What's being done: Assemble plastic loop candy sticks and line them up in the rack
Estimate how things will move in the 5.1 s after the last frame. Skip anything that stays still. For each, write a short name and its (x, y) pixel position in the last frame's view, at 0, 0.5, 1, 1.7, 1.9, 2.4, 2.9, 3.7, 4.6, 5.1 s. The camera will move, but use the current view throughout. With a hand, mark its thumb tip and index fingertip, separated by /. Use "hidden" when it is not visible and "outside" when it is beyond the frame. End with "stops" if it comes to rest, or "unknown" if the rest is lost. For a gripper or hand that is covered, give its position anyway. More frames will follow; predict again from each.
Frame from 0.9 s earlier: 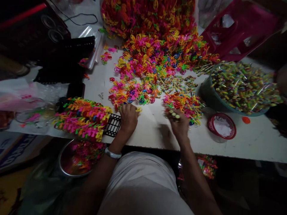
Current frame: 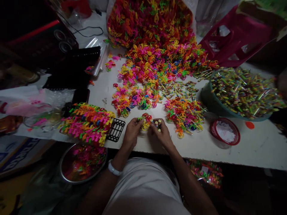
bunch of wrapped candy sticks: (157, 124) (157, 125) (153, 133) (153, 123) (158, 125) (153, 126) (128, 135) (154, 127) (151, 125) (150, 128)
yellow plastic loop: (145, 125) (146, 127) (144, 132) (118, 136) hidden hidden hidden hidden hidden hidden
wrapped candy stick: hidden hidden (147, 131) (129, 132) hidden hidden hidden hidden hidden hidden
red plastic loop: (148, 119) (148, 119) (148, 119) (148, 119) (148, 119) (143, 125) (114, 131) hidden hidden hidden
green and pink plastic loop: (145, 116) (145, 116) (145, 116) (145, 116) (145, 116) (145, 116) (145, 116) (145, 116) (143, 125) (142, 123)
left hand: (145, 119)/(144, 119) (146, 121)/(144, 123) (144, 126)/(141, 129) (119, 129)/(118, 128) (147, 120)/(145, 116) (147, 123)/(145, 124) (143, 124)/(144, 123) (146, 123)/(145, 123) (144, 121)/(144, 122) (142, 121)/(143, 123)
right hand: (150, 125)/(152, 122) (150, 124)/(150, 123) (147, 133)/(147, 134) (149, 124)/(150, 126) (151, 124)/(152, 126) (148, 123)/(148, 123) (120, 138)/(119, 136) (148, 124)/(147, 127) (148, 126)/(148, 126) (147, 128)/(146, 126)

